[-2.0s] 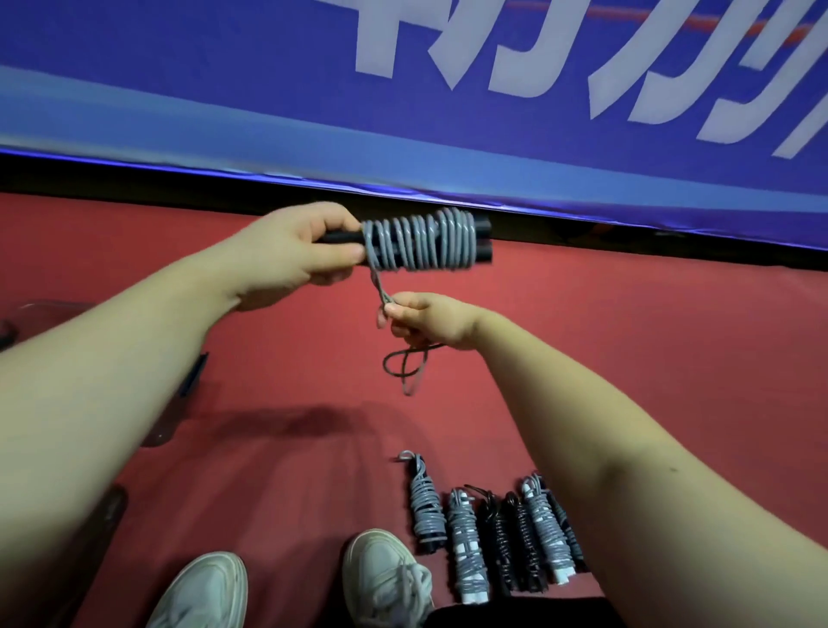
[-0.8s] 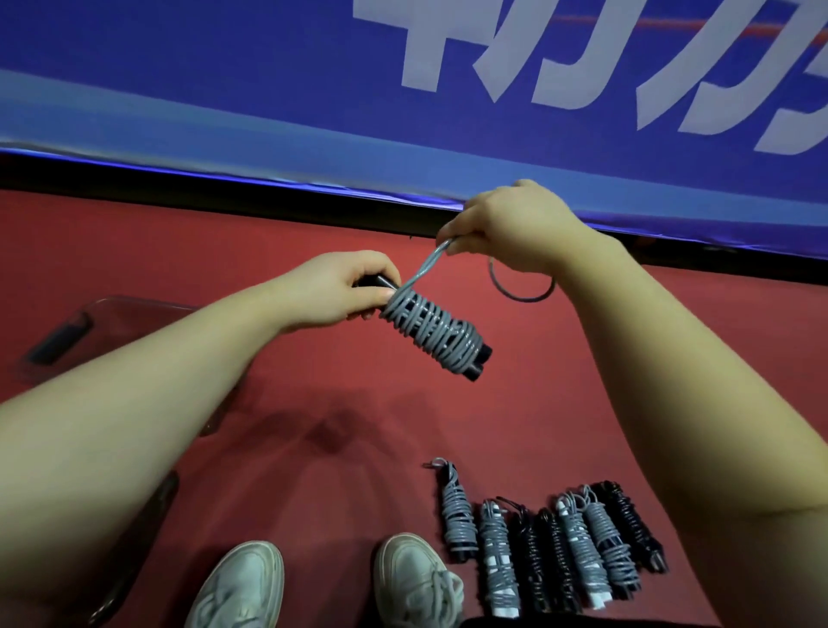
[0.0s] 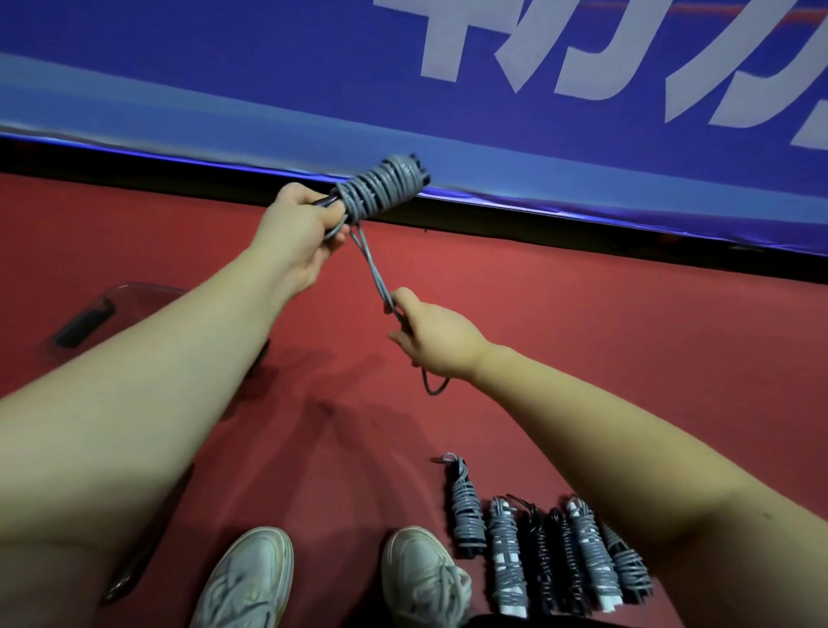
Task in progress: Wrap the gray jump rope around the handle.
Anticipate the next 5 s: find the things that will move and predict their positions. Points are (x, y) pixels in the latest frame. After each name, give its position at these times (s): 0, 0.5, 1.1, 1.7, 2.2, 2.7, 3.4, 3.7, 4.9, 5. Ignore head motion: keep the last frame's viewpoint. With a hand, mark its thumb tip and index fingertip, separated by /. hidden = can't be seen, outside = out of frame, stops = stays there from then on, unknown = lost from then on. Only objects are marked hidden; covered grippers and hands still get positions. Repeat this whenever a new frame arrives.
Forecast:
gray jump rope with black handles: (371, 194) (385, 191) (406, 188) (373, 175) (392, 162) (374, 193) (429, 295) (473, 161) (444, 293) (444, 277)
left hand: (337, 211)/(332, 200) (343, 201)/(335, 197) (367, 206)/(366, 206) (329, 184)/(319, 177) (348, 177)/(339, 173) (336, 198)/(328, 195) (397, 254)/(406, 249) (409, 181)/(392, 167) (419, 227)/(422, 200) (419, 199)/(409, 188)
right hand: (388, 330)/(389, 308) (460, 360)/(453, 364) (363, 302)/(360, 283) (443, 335)/(452, 287) (461, 291)/(451, 293) (398, 275)/(397, 273) (432, 229)/(413, 231) (398, 254)/(394, 247) (446, 235)/(428, 251) (454, 223)/(445, 235)

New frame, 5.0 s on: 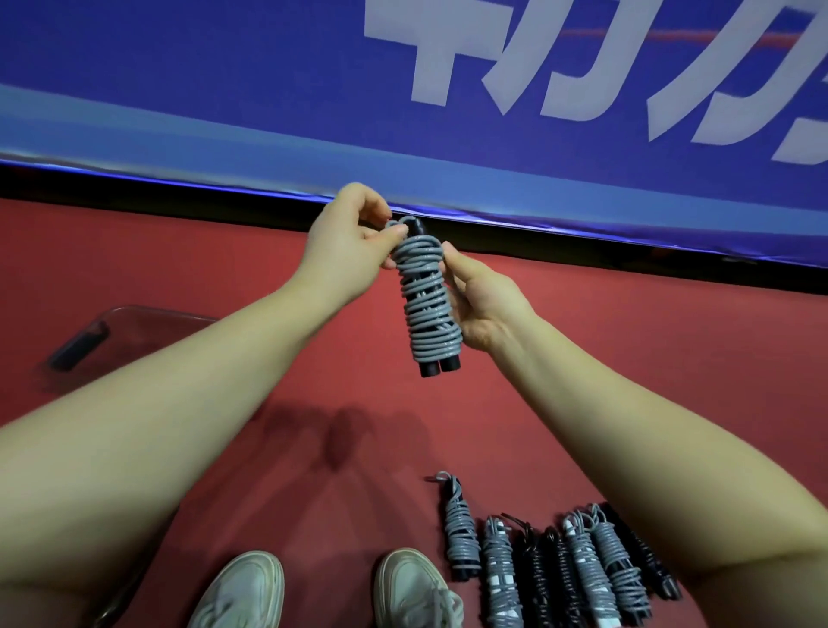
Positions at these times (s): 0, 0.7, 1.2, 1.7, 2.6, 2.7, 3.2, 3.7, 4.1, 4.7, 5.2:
gray jump rope with black handles: (427, 298) (378, 225) (369, 210) (356, 202) (401, 222) (400, 221) (396, 229) (407, 231) (410, 230) (419, 233) (423, 240)
left hand: (401, 224)/(389, 214) (396, 243)/(387, 157) (380, 230)/(379, 148) (359, 228)/(363, 158) (395, 253)/(424, 171) (392, 255)/(421, 169) (381, 257)/(422, 181) (372, 260)/(416, 194) (389, 260)/(423, 190) (391, 258)/(432, 187) (417, 272)/(456, 191)
right hand: (436, 246)/(427, 257) (443, 183)/(450, 192) (395, 197)/(411, 141) (366, 161)/(373, 123) (443, 186)/(423, 197) (443, 184)/(418, 187) (438, 186)/(419, 199) (453, 212)/(448, 232) (454, 196)/(433, 211) (481, 187)/(464, 200) (475, 210)/(456, 207)

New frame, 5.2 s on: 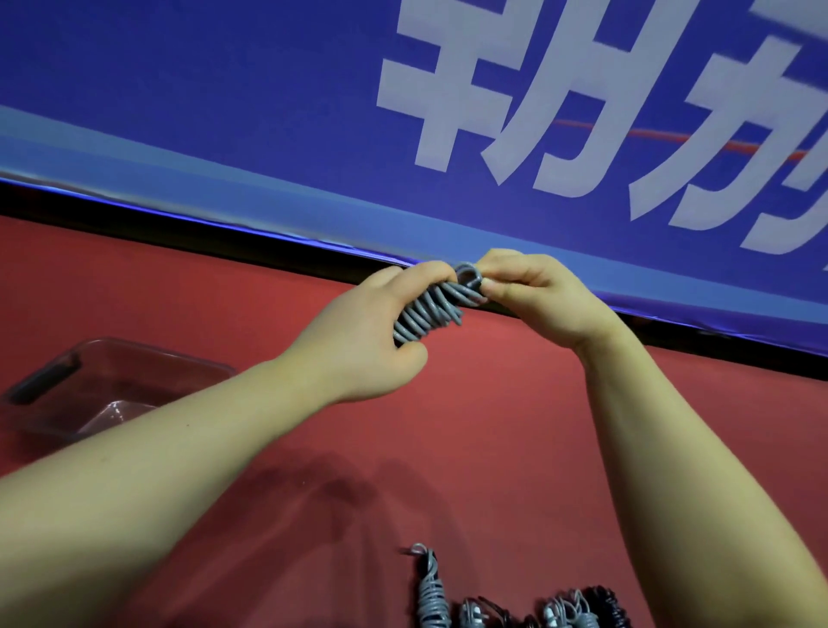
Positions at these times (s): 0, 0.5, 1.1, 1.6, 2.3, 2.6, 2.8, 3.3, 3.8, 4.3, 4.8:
gray jump rope with black handles: (422, 313) (459, 322) (484, 334) (481, 334) (440, 321) (440, 315) (441, 318) (445, 345) (434, 330) (430, 351) (408, 353)
left hand: (413, 346)/(457, 272) (444, 356)/(495, 286) (467, 367)/(528, 299) (509, 346)/(536, 290) (470, 328)/(476, 293) (467, 320)/(477, 279) (465, 324)/(478, 287) (480, 308)/(500, 287) (460, 331)/(480, 279) (463, 340)/(482, 320) (439, 356)/(435, 329)
right hand: (473, 287)/(455, 284) (504, 298)/(486, 289) (530, 307)/(517, 314) (496, 337)/(496, 303) (492, 310)/(462, 306) (523, 302)/(492, 315) (511, 294)/(475, 284) (472, 290)/(479, 282) (484, 307)/(462, 296) (488, 321)/(484, 283) (465, 338)/(440, 332)

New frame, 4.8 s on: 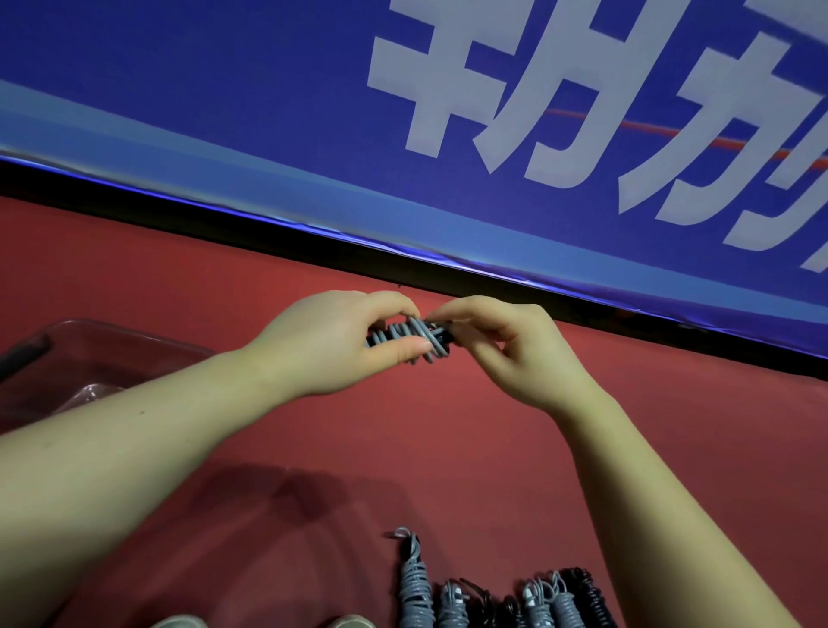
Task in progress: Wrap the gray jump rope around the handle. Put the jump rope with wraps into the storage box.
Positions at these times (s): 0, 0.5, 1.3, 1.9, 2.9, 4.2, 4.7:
gray jump rope with black handles: (395, 337) (389, 328) (221, 329) (109, 368) (117, 396) hidden (126, 393)
gray jump rope with black handles: (415, 588) (415, 588) (415, 588) hidden hidden (413, 607) (410, 511)
left hand: (426, 341)/(423, 313) (424, 328)/(417, 330) (202, 369)/(212, 317) (67, 375)/(91, 348) (79, 391)/(89, 376) (410, 579)/(433, 569) (404, 519)/(416, 483)
right hand: (453, 322)/(428, 316) (443, 299)/(436, 302) (262, 313)/(260, 288) (104, 368)/(123, 350) (140, 379)/(130, 368) (470, 522)/(467, 474) (420, 525)/(428, 487)

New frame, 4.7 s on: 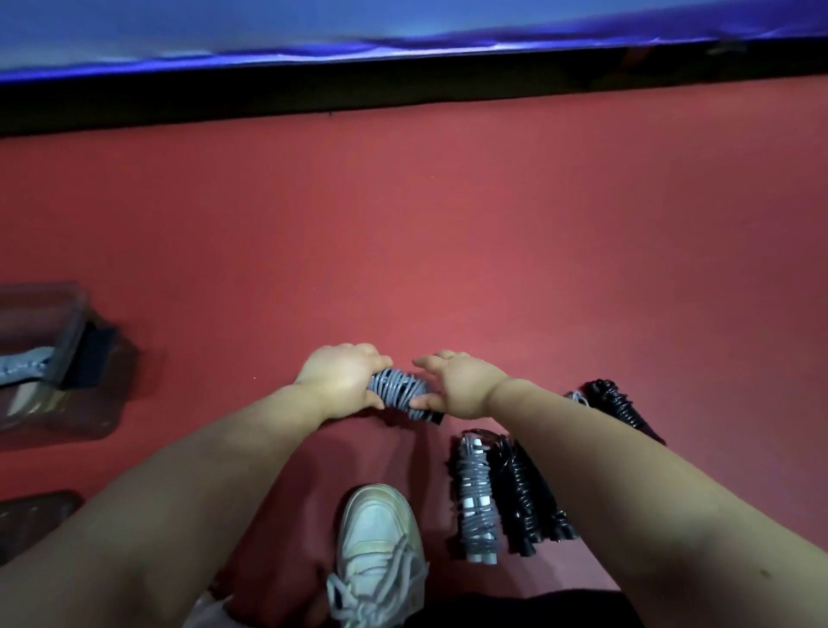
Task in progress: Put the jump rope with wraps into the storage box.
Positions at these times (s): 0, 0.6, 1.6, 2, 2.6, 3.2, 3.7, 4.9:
gray jump rope with black handles: (395, 388) (54, 349) (16, 405) (19, 395) (33, 390) stops
gray jump rope with white handles: (476, 499) (476, 499) (476, 499) (476, 499) (476, 499) (476, 499) (472, 505) outside
left hand: (389, 400)/(396, 356) (34, 361)/(67, 301) outside outside outside (434, 431)/(465, 376) (459, 466)/(454, 462) outside
right hand: (407, 402)/(412, 356) (97, 366)/(67, 305) (9, 396)/outside (14, 381)/(4, 364) outside (453, 333)/(462, 247) (479, 393)/(485, 332) (26, 348)/outside

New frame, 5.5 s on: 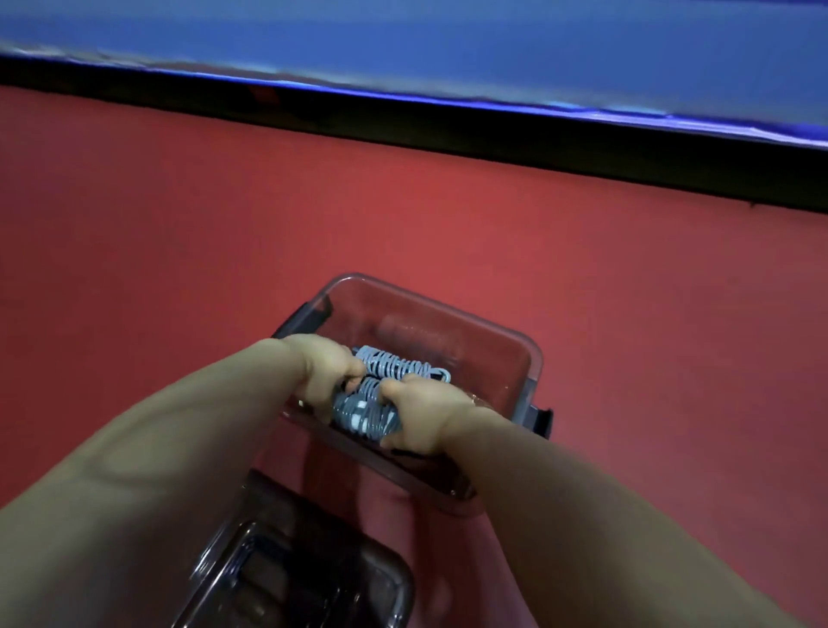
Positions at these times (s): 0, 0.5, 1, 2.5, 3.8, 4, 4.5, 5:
black jump rope: hidden hidden hidden outside (449, 394) (456, 407) (462, 429) (458, 432)
left hand: (321, 425)/(344, 393) (330, 424)/(346, 399) (463, 440)/(503, 310) outside (447, 427)/(450, 333) (453, 426)/(449, 365) (461, 445)/(466, 379) (457, 456)/(471, 389)
right hand: (381, 441)/(380, 397) (385, 433)/(373, 405) (553, 470)/(565, 332) outside (478, 379)/(439, 345) (466, 368)/(445, 324) (493, 345)/(508, 298) (493, 346)/(508, 297)

